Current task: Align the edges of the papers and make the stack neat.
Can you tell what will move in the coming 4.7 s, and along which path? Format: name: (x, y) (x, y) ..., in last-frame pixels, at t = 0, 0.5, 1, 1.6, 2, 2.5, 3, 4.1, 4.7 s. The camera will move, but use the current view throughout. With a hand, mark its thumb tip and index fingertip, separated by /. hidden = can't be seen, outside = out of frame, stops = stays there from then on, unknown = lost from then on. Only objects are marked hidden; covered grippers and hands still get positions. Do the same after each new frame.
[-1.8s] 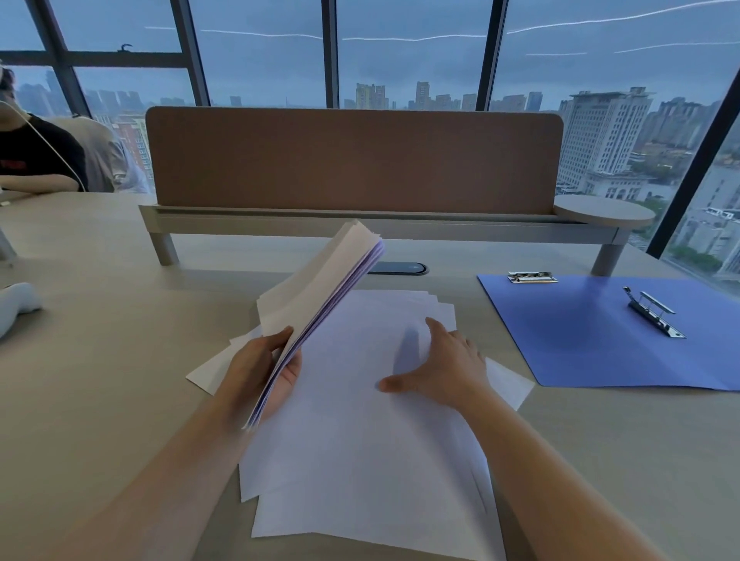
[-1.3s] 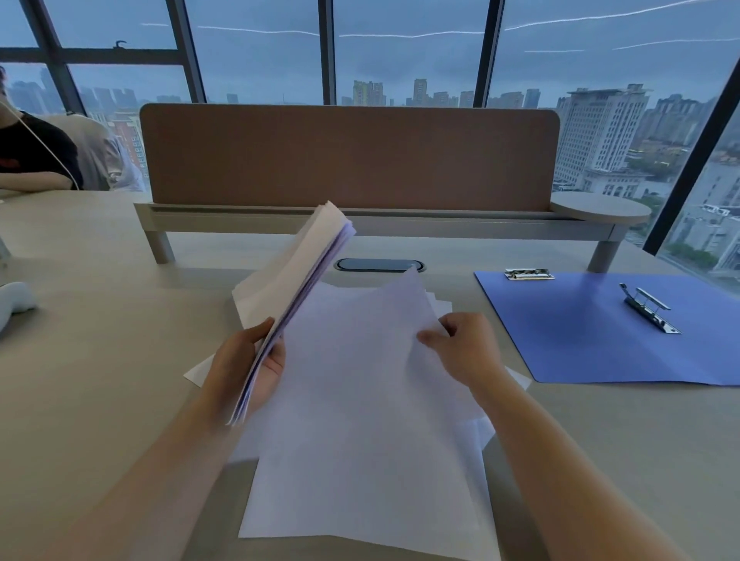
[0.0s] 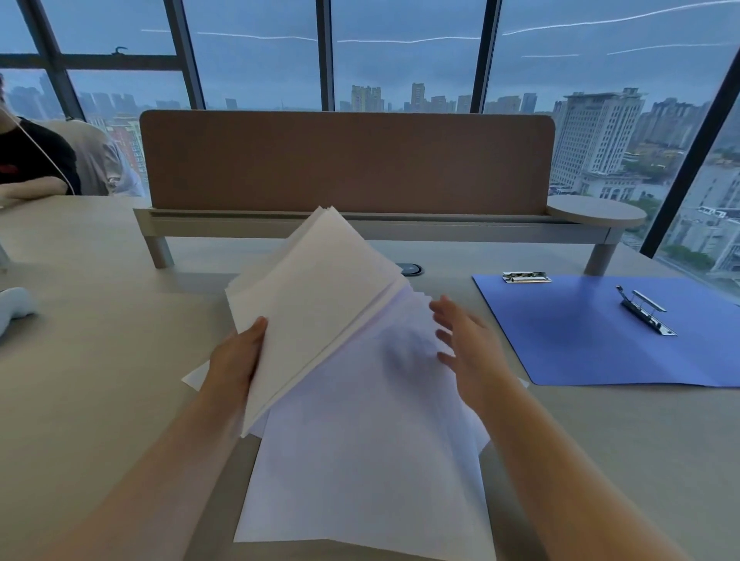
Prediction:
stack of white papers: (312, 307) (333, 324) (354, 353) (354, 354) (353, 326) (316, 310) (274, 297) (297, 296) (306, 297)
white paper sheet: (364, 422) (338, 457) hidden hidden hidden hidden hidden hidden hidden
white paper sheet: hidden hidden hidden hidden hidden (389, 420) (389, 420) (365, 411) (384, 433)
left hand: (265, 317)/(266, 331) (285, 323)/(286, 327) (299, 323)/(307, 323) (302, 320)/(279, 297) (311, 324)/(323, 326) (278, 319)/(287, 324) (265, 326)/(272, 323) (281, 324)/(286, 335) (284, 318)/(295, 329)
right hand: (436, 299)/(426, 306) (396, 384)/(386, 369) (435, 345)/(410, 335) (407, 322)/(400, 327) (408, 324)/(401, 309) (414, 304)/(397, 327) (367, 406)/(413, 332) (336, 356)/(388, 314) (342, 374)/(381, 346)

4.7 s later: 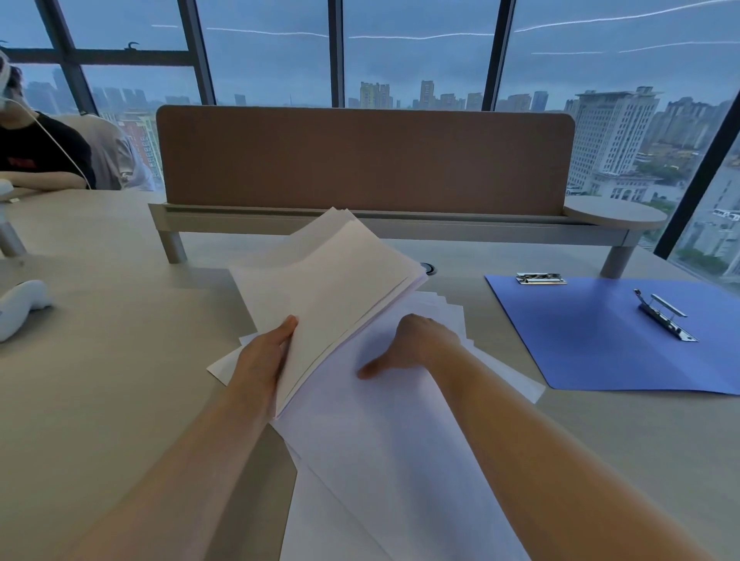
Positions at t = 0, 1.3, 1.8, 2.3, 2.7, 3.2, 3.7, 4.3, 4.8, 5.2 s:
stack of white papers: (321, 295) (393, 361) (355, 333) (346, 319) (353, 329) (386, 367) (377, 357) (325, 305) (325, 306) (334, 309)
white paper sheet: (324, 526) (324, 526) (324, 526) (404, 446) (452, 426) hidden hidden hidden hidden hidden
left hand: (299, 315)/(309, 327) (351, 348)/(357, 336) (321, 341)/(316, 322) (314, 331)/(305, 332) (321, 333)/(318, 331) (331, 331)/(343, 323) (323, 321)/(318, 304) (296, 327)/(305, 332) (298, 329)/(307, 335) (305, 331)/(314, 338)
right hand: (357, 373)/(395, 345) (458, 338)/(440, 332) (484, 335)/(471, 340) (441, 369)/(463, 344) (481, 334)/(487, 359) (465, 337)/(448, 329) (432, 344)/(424, 332) (487, 306)/(476, 320) (437, 344)/(462, 340) (445, 355)/(446, 338)

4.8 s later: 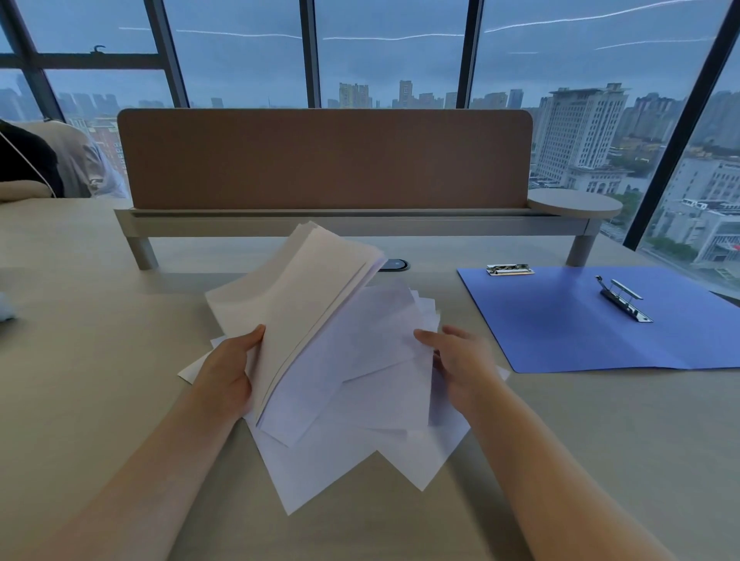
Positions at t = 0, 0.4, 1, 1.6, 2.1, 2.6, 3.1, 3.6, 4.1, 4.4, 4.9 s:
stack of white papers: (295, 304) (303, 306) (304, 335) (296, 359) (286, 348) (309, 387) (315, 383) (312, 372) (294, 308) (314, 304) (303, 296)
few white paper sheets: (364, 364) (368, 363) (420, 329) (419, 347) (411, 340) (443, 351) (444, 413) (435, 406) (428, 307) (416, 266) hidden
left hand: (269, 328)/(279, 333) (275, 329)/(284, 336) (262, 320)/(271, 322) (262, 332)/(260, 334) (251, 332)/(243, 303) (277, 361)/(282, 356) (286, 360)/(292, 347) (276, 342)/(277, 333) (242, 312)/(249, 297) (271, 320)/(285, 311) (255, 305)/(258, 285)
right hand: (404, 335)/(431, 331) (413, 346)/(415, 329) (441, 342)/(434, 345) (441, 338)/(436, 341) (452, 333)/(442, 337) (451, 329)/(453, 340) (443, 348)/(430, 355) (432, 329)/(418, 339) (457, 321)/(447, 313) (411, 335)/(398, 316) (368, 387)/(345, 354)

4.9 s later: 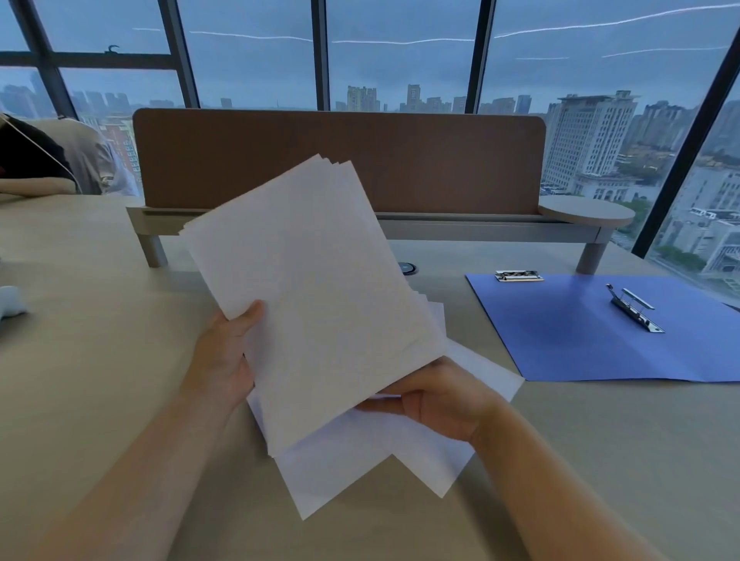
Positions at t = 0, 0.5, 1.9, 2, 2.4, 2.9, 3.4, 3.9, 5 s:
stack of white papers: (314, 298) (335, 247) (360, 268) (341, 272) (253, 268) (269, 265) (267, 264) (336, 308) (301, 304)
white paper sheet: (434, 451) (434, 451) (434, 451) (434, 451) (394, 408) (388, 412) (407, 401) (387, 405) hidden
left hand: (266, 306)/(269, 286) (277, 262)/(237, 213) (314, 312)/(318, 311) (300, 310)/(302, 307) (260, 314)/(266, 319) (274, 312)/(282, 318) (276, 313)/(284, 317) (299, 322)/(306, 318) (280, 340)/(281, 340)
right hand: (378, 391)/(355, 357) (408, 311)/(404, 297) (400, 322)/(393, 335) (422, 308)/(397, 339) (390, 387)/(451, 358) (403, 392)/(469, 373) (430, 372)/(461, 359) (428, 336)/(412, 326) (407, 351)/(427, 336)

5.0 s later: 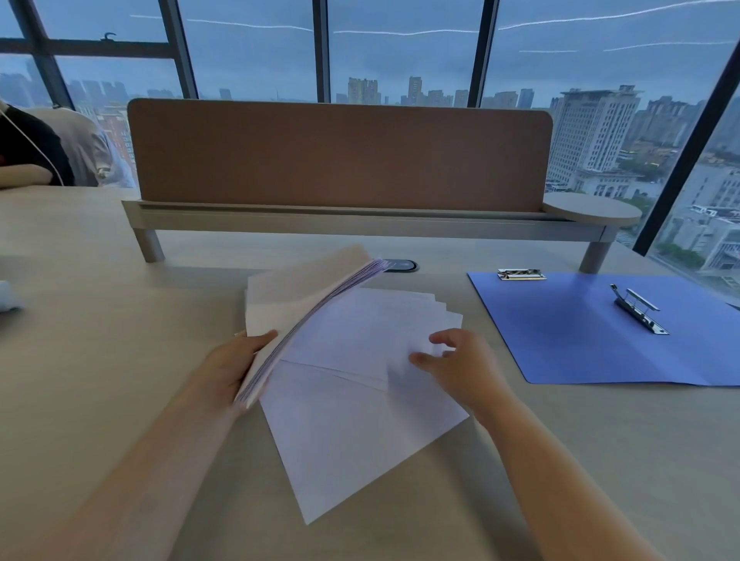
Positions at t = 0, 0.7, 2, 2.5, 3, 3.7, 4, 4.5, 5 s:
stack of white papers: (301, 303) (315, 311) (281, 288) (266, 269) (264, 274) (317, 323) (328, 327) (318, 337) (301, 356)
few white paper sheets: (370, 335) (386, 345) (358, 339) (354, 347) (358, 354) (419, 329) (425, 347) hidden hidden
left hand: (278, 340)/(279, 340) (288, 336)/(287, 328) (280, 322)/(282, 323) (231, 332)/(258, 307) (240, 333)/(256, 311) (265, 317)/(272, 310) (269, 315)/(277, 304) (267, 328)/(263, 316) (246, 341)/(251, 333)
right hand: (408, 353)/(429, 337) (390, 396)/(438, 353) (346, 377)/(388, 360) (358, 327)/(399, 298) (395, 312)/(401, 309) (429, 329)/(416, 331) (418, 328)/(405, 326) (408, 328)/(406, 354) (392, 373)/(440, 357)

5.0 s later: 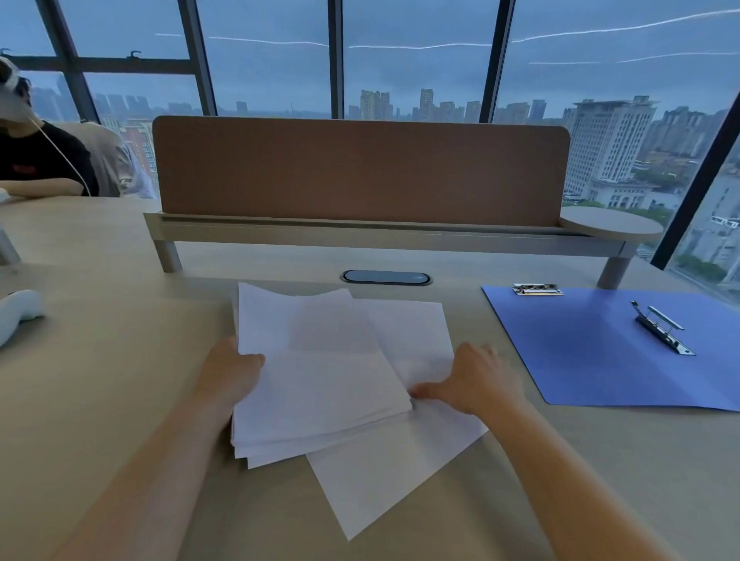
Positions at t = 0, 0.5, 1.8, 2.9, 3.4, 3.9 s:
stack of white papers: (314, 370) (259, 292) hidden (350, 375) (372, 381) (379, 377)
white paper sheet: (387, 451) (364, 405) (362, 346) (447, 369) hidden hidden
left hand: (262, 354)/(266, 346) (253, 334)/(252, 325) unknown
right hand: (407, 390)/(456, 375) (411, 391)/(452, 379) (389, 319)/(404, 306) (443, 387)/(431, 380) (419, 384)/(412, 382) (436, 386)/(421, 373)

